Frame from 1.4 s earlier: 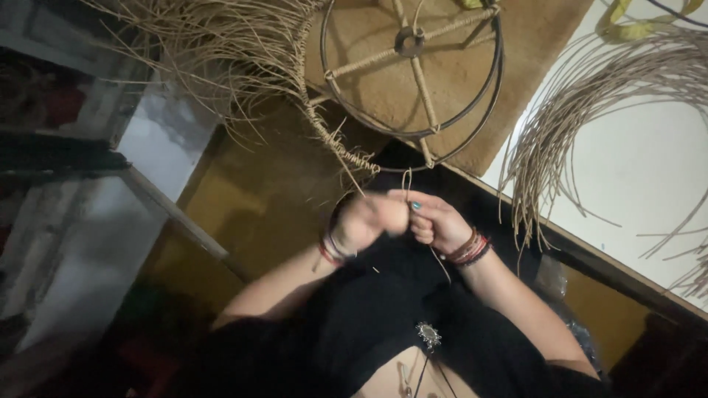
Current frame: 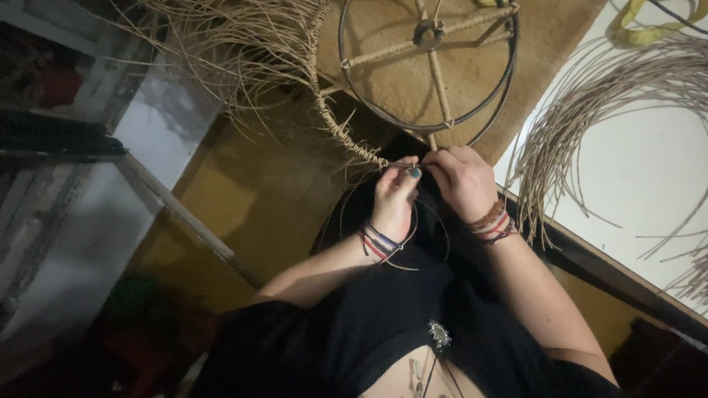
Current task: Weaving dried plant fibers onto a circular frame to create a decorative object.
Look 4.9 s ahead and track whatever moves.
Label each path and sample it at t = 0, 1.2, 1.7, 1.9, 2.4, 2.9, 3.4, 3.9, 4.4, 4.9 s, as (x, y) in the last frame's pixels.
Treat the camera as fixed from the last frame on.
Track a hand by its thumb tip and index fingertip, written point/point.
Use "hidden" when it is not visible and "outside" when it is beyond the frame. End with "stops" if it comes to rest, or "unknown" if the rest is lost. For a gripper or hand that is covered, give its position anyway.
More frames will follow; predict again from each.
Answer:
thin dried fiber strand: hidden hidden (583, 149) (552, 161) (494, 161) (530, 214) (470, 276) (460, 310) (472, 303) (438, 210)
left hand: (422, 169)/(418, 156) (522, 205)/(529, 200) (581, 140)/(574, 132) (547, 126)/(574, 128) (496, 125)/(501, 148) (493, 222)/(491, 229) (433, 161)/(460, 166) (497, 202)/(513, 196) (422, 143)/(441, 146) (354, 112)/(359, 118)
right hand: (428, 166)/(430, 163) (583, 135)/(573, 120) (599, 145)/(582, 136) (588, 187)/(562, 182) (649, 145)/(614, 143) (641, 141)/(602, 120) (498, 219)/(472, 208) (494, 211)/(466, 221) (498, 224)/(475, 222) (476, 251)/(471, 257)

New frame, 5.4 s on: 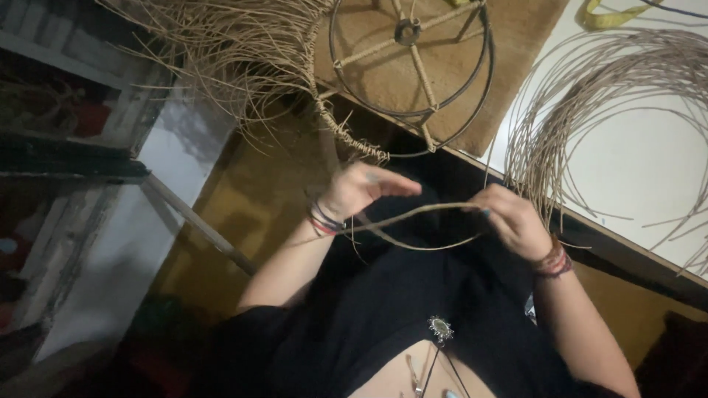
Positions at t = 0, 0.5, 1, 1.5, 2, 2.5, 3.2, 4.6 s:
thin dried fiber strand: (437, 207) (379, 215) (428, 194) (429, 172) (417, 168) (404, 164) (399, 174) (361, 165)
left hand: (376, 170)/(409, 186) (409, 176)/(409, 168) (422, 183)/(429, 185) (425, 153)/(428, 149) (412, 189)/(425, 162) (334, 96)/(346, 126) (375, 187)/(405, 201) (376, 173)/(359, 165)
right hand: (485, 207)/(466, 207) (412, 155)/(412, 151) (429, 199)/(423, 185) (436, 175)/(429, 173) (422, 171)/(411, 176) (419, 183)/(426, 188) (405, 210)/(402, 214) (383, 146)/(386, 144)

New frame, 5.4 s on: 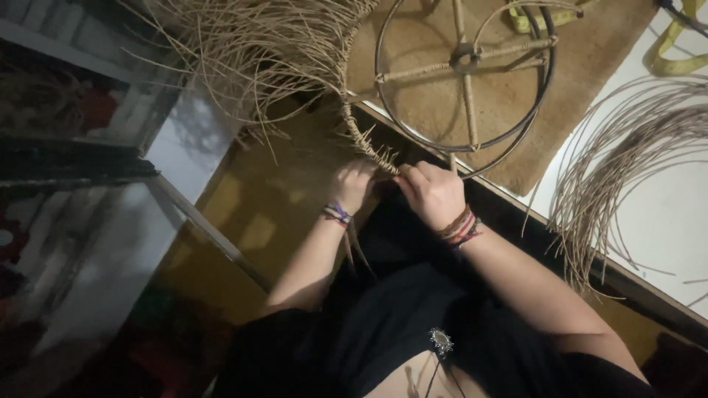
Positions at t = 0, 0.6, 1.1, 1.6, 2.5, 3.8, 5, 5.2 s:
thin dried fiber strand: hidden hidden (608, 215) (633, 255) (536, 316) (498, 235) (441, 208) (449, 210)
left hand: (373, 181)/(376, 166) (523, 224)/(538, 223) (628, 222)/(639, 221) (611, 163)/(636, 174) (586, 248)/(598, 258) (457, 168)/(468, 170) (437, 246)/(436, 248) (447, 202)/(452, 201)
right hand: (397, 178)/(403, 172) (538, 220)/(540, 204) (628, 204)/(623, 194) outside/(688, 267) (565, 262)/(553, 240) (518, 275)/(515, 275) (445, 229)/(432, 214) (448, 219)/(451, 217)

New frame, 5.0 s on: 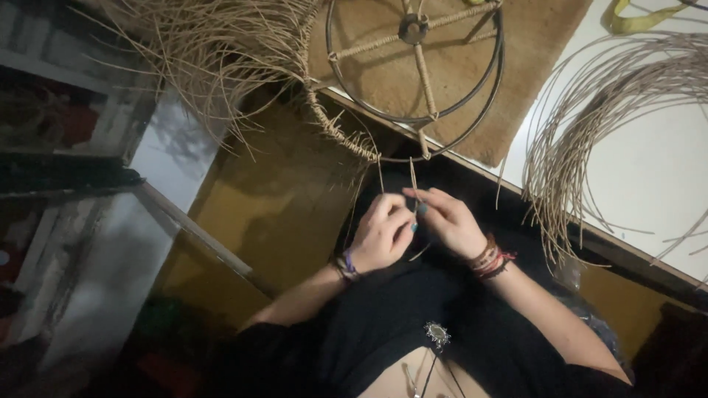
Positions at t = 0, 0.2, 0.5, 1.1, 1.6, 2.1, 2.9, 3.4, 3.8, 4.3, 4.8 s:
thin dried fiber strand: (414, 186) (421, 187) (423, 176) (402, 197) (412, 172) (408, 169) (407, 169) (403, 170) (367, 181) hidden hidden
left hand: (412, 224)/(411, 226) (416, 178)/(421, 176) (425, 149)/(419, 145) (371, 212)/(381, 168) (362, 118)/(363, 147) (339, 102)/(347, 132) (407, 163)/(408, 152) (405, 163)/(406, 155) (367, 173)/(372, 168) (490, 205)/(491, 202) (563, 178)/(574, 177)
right hand: (420, 207)/(406, 193) (422, 197)/(426, 194) (437, 181)/(434, 176) (425, 182)/(418, 185) (423, 188)/(423, 185) (424, 191)/(421, 191) (422, 171)/(420, 150) (414, 159)/(415, 155) (419, 158)/(419, 153) (584, 177)/(580, 165) (576, 117)/(565, 113)

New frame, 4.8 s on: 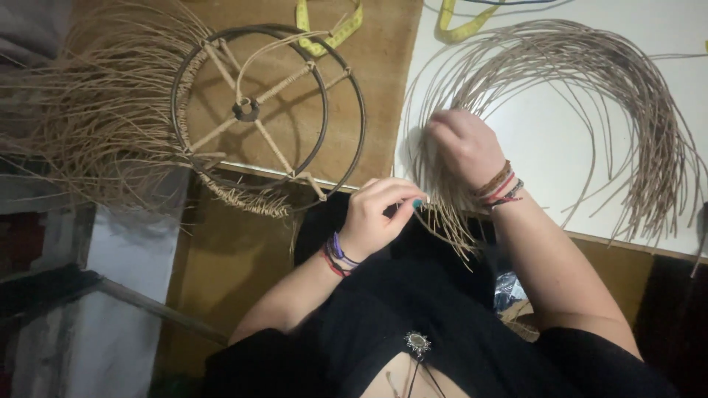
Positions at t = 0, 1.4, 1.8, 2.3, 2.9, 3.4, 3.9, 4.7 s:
thin dried fiber strand: (426, 166) (409, 282) (371, 280) (381, 290) (343, 243) (341, 259) (347, 250) (328, 241)
left hand: (418, 198)/(426, 195) (395, 223)/(418, 198) (356, 224)/(382, 207) (292, 205)/(319, 210) (214, 189)/(232, 189) (220, 198)/(234, 196) (220, 213)/(224, 213) (308, 218)/(311, 215)
right hand: (432, 131)/(425, 128) (414, 243)/(406, 254) (395, 244)/(385, 253) (400, 237)/(391, 247) (418, 268)/(413, 277) (416, 281)/(405, 277) (423, 276)/(422, 272) (310, 222)/(312, 182)

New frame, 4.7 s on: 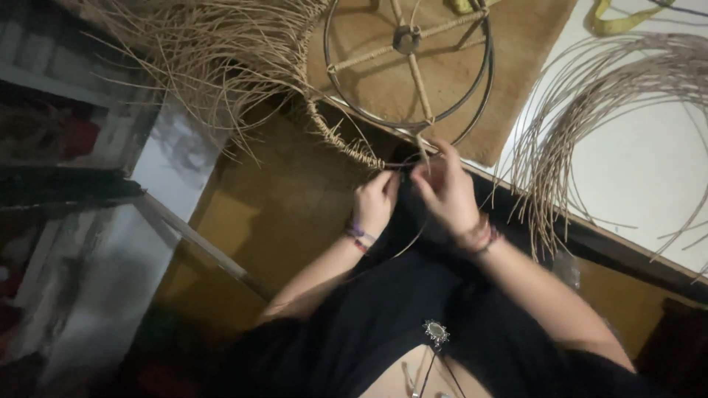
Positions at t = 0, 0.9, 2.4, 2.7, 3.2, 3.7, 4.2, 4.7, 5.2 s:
thin dried fiber strand: (418, 205) (410, 185) (399, 183) (403, 225) (390, 202) (399, 208) (357, 204) (392, 189) hidden
left hand: (395, 179)/(399, 176) (361, 152)/(385, 135) (356, 176)/(362, 206) (390, 183)/(392, 179) (393, 167)/(408, 183) (401, 165)/(402, 157) (350, 182)/(345, 179) (497, 208)/(501, 207) (497, 124)/(518, 129)
right hand: (416, 178)/(432, 139) (424, 188)/(418, 192) (412, 201)/(400, 195) (401, 200)/(400, 210) (410, 163)/(415, 157) (410, 163)/(415, 157) (432, 178)/(434, 171) (538, 130)/(534, 122) (599, 174)/(578, 169)

